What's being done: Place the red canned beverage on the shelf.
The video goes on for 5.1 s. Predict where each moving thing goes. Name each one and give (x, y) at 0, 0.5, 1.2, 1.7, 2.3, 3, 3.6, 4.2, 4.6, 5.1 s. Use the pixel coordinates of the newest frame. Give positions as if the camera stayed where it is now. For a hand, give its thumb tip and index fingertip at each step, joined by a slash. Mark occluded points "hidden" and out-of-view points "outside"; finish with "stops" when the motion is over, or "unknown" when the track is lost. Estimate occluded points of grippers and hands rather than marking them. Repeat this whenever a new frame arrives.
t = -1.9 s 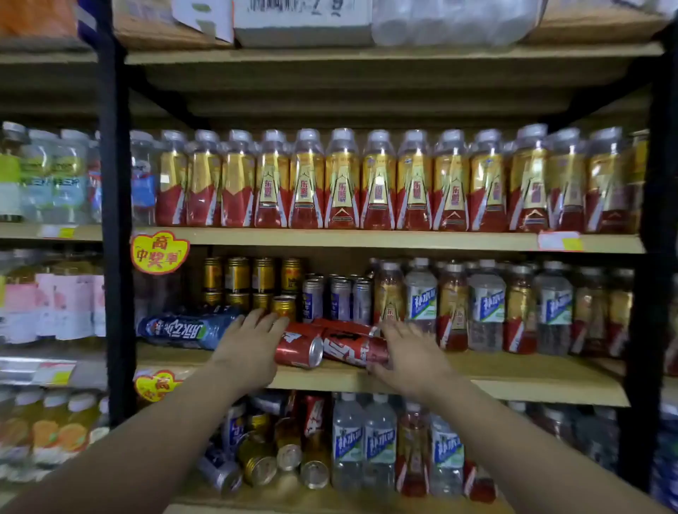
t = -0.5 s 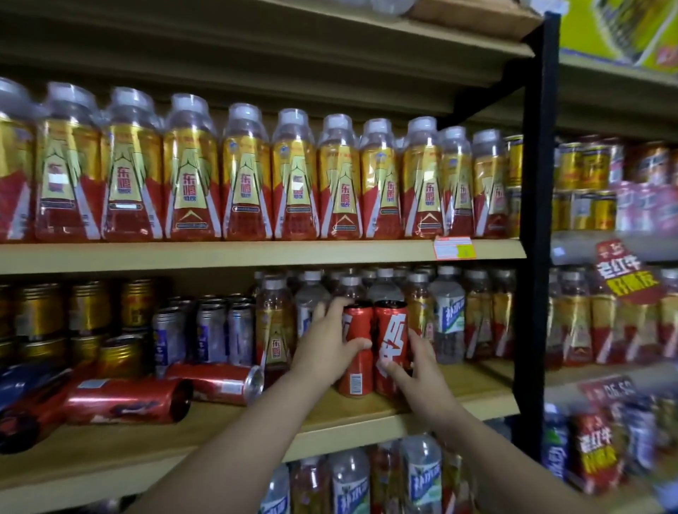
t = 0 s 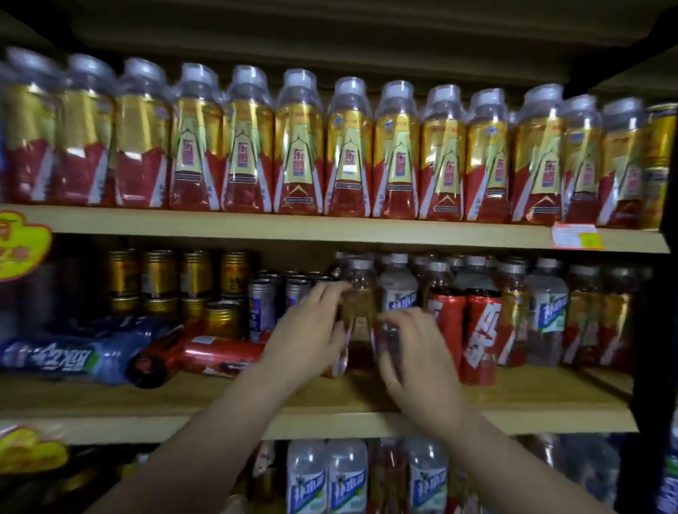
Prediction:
tall red can: (222, 356) (245, 363) (296, 344) (285, 358) (360, 340) (383, 334) stops
tall red can: (297, 349) (288, 349) (354, 343) (353, 339) (399, 338) (418, 339) stops
tall red can: (164, 357) (164, 357) (164, 357) (164, 357) (164, 357) (164, 357) (197, 350) (322, 340) (285, 333) (326, 332)
left hand: (344, 322)/(352, 283) (217, 372)/(236, 330) (309, 312)/(307, 289) (282, 378)/(284, 331) (376, 336)/(352, 309) (242, 329)/(234, 299) (201, 353)/(175, 341) (346, 375)/(305, 304) (285, 334)/(273, 293) (332, 312)/(319, 276)
right hand: (383, 345)/(382, 316) (292, 362)/(307, 320) (340, 347)/(368, 307) (340, 347)/(367, 313) (377, 351)/(425, 295) (326, 365)/(316, 322) (301, 368)/(295, 346) (338, 351)/(347, 293) (320, 363)/(311, 314) (328, 365)/(351, 314)

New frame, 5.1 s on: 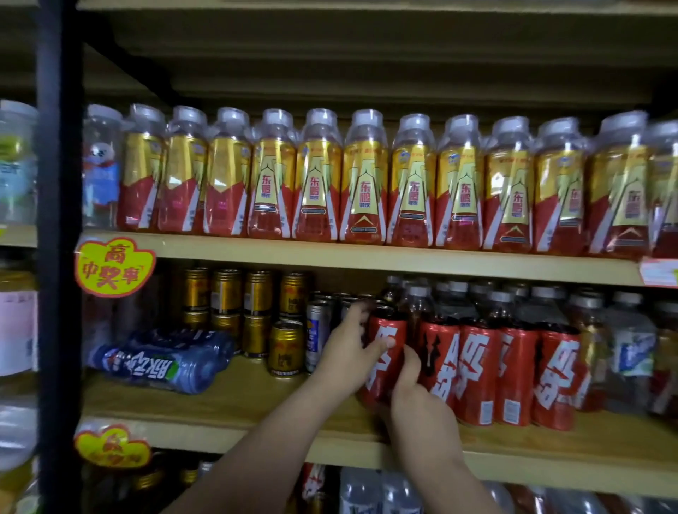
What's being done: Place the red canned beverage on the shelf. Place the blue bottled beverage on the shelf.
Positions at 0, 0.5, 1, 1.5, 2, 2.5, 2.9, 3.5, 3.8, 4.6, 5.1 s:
blue drink bottle: (151, 367) (173, 365) (174, 370) (152, 358) (209, 343) (225, 339) (235, 341) (357, 372) (580, 389) (617, 368) (613, 385)
blue drink bottle: (185, 343) (185, 343) (190, 342) (209, 355) (259, 353) (275, 338) (283, 340) (428, 375) outside outside (672, 372)
left hand: (392, 339)/(378, 302) (182, 343)/(131, 335) (174, 342)/(121, 333) (174, 339)/(132, 306) (241, 354)/(179, 290) (256, 356)/(197, 297) (247, 369)/(231, 329) (386, 422)/(355, 356) (634, 436)/(568, 379) (626, 417)/(603, 356) (599, 493)/(615, 415)
right hand: (387, 393)/(411, 342) (237, 367)/(233, 338) (188, 338)/(200, 344) (201, 355)/(221, 327) (247, 376)/(270, 329) (253, 382)/(277, 344) (261, 381)/(298, 347) (410, 410)/(450, 353) (657, 424)/outside (663, 391)/outside (641, 461)/(669, 420)

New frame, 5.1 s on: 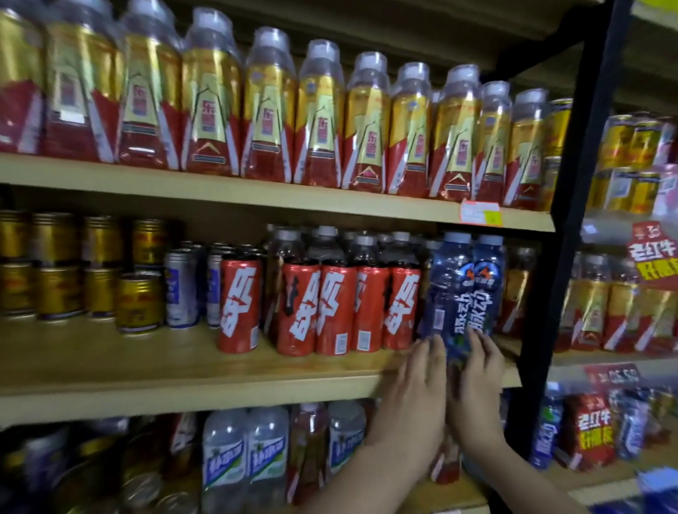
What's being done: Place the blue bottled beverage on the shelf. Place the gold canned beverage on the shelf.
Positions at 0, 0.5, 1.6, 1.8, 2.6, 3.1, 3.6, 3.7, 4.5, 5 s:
short gold can: hidden outside outside (51, 512) outside outside outside outside outside outside
short gold can: hidden hidden (160, 487) (150, 504) outside (58, 466) (59, 462) (63, 462) (20, 423) outside
left hand: (420, 392)/(435, 331) (198, 476)/(237, 432) outside/(108, 474) outside/(94, 464) outside/(94, 482) outside/(100, 479) outside/(83, 448) outside/(85, 449) (119, 485)/(125, 378) outside
right hand: (454, 364)/(475, 331) (245, 451)/(254, 425) outside/(176, 467) outside/(174, 470) outside/(126, 507) (61, 454)/(84, 443) (49, 450)/(83, 425) (52, 455)/(87, 426) outside/(93, 338) outside/(11, 262)

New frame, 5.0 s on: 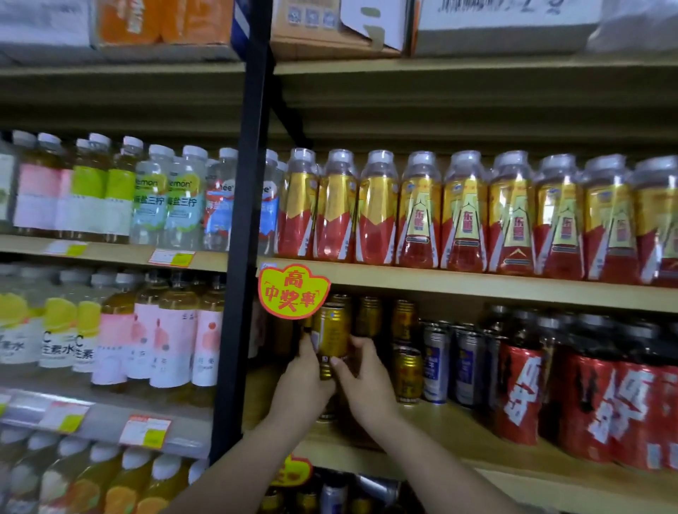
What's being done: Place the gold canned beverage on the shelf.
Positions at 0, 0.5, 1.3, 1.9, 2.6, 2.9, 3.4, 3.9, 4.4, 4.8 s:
short gold can: (328, 390) (310, 363) stops
short gold can: (332, 334) (311, 327) stops
short gold can: (272, 511) (272, 511) (272, 511) (272, 511) (272, 511) (272, 511) (272, 511) (277, 513) outside outside
left hand: (334, 377)/(317, 334) (314, 380)/(288, 338) (305, 465)/(307, 460) outside outside outside outside (295, 513)/(297, 471) outside/(279, 494) outside/(273, 479)
right hand: (333, 360)/(347, 339) (320, 371)/(324, 353) (333, 496)/(324, 473) outside outside outside outside/(356, 512) outside outside outside

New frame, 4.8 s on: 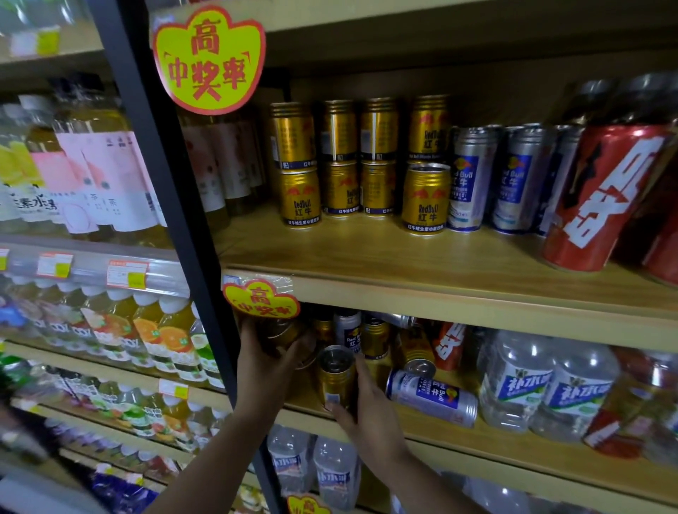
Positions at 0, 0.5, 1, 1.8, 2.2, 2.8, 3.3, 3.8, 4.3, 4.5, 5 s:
short gold can: (337, 377) (340, 387) (340, 403) (345, 351) (338, 231) (341, 197) stops
short gold can: (288, 339) (336, 337) (337, 351) (303, 246) (321, 142) (333, 132) stops
short gold can: (320, 329) (320, 329) (320, 329) (320, 329) (320, 329) (320, 329) (320, 329) hidden hidden hidden (291, 352)
slim silver and blue can: (432, 397) (432, 397) (432, 397) (432, 397) (432, 397) (432, 397) (432, 397) (432, 397) (412, 389) (407, 388) (343, 364)
left hand: (310, 339)/(274, 309) (356, 353)/(327, 310) (360, 386)/(339, 342) (362, 302)/(331, 232) (349, 172)/(306, 142) (346, 176)/(312, 161) (337, 183)/(314, 169) (304, 312)/(306, 306) (333, 341)/(330, 307) (332, 342)/(324, 311) (302, 369)/(282, 325)
right hand: (324, 403)/(348, 349) (325, 402)/(346, 351) (322, 419)/(336, 383) (322, 376)/(343, 302) (312, 243)/(339, 210) (342, 213)/(359, 198) (345, 214)/(361, 203) (345, 305)/(351, 264) (412, 412)/(425, 364) (421, 399)/(418, 355) (330, 374)/(348, 338)

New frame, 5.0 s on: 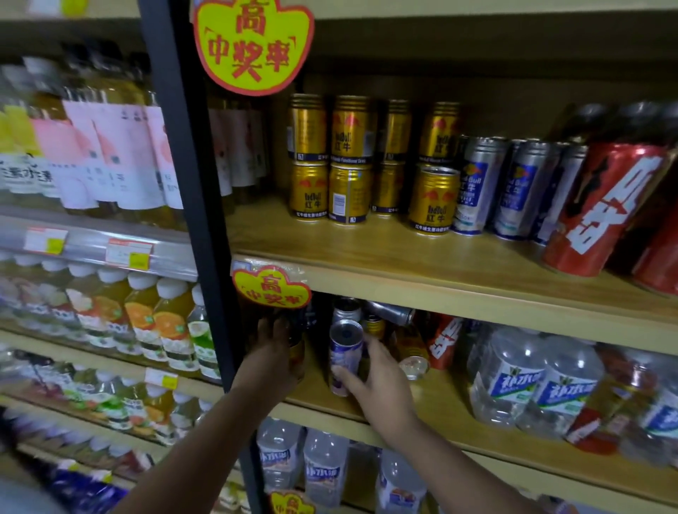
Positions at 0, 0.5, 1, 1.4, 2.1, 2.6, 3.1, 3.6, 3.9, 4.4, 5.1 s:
short gold can: (290, 344) (292, 349) (339, 381) (372, 374) (387, 385) (391, 414) (399, 285) (396, 204) (393, 197) stops
short gold can: (409, 352) (409, 352) (408, 354) (431, 377) (399, 339) (406, 375) (429, 172) (408, 130) (402, 130) stops
slim silver and blue can: (345, 357) (321, 338) stops
left hand: (300, 362)/(283, 317) (301, 368)/(282, 319) (356, 406)/(329, 352) (388, 400)/(362, 349) (403, 403)/(375, 348) (419, 437)/(382, 364) (437, 299)/(388, 201) (398, 231)/(372, 141) (368, 218)/(376, 162) (360, 381)/(370, 364) (362, 359)/(375, 314)
right hand: (333, 367)/(350, 333) (341, 352)/(361, 332) (397, 371)/(422, 347) (414, 370)/(437, 342) (382, 344)/(401, 314) (386, 394)/(415, 338) (408, 204)/(473, 141) (404, 184)/(433, 141) (426, 212)/(414, 165) (390, 370)/(382, 351) (393, 313)/(418, 303)

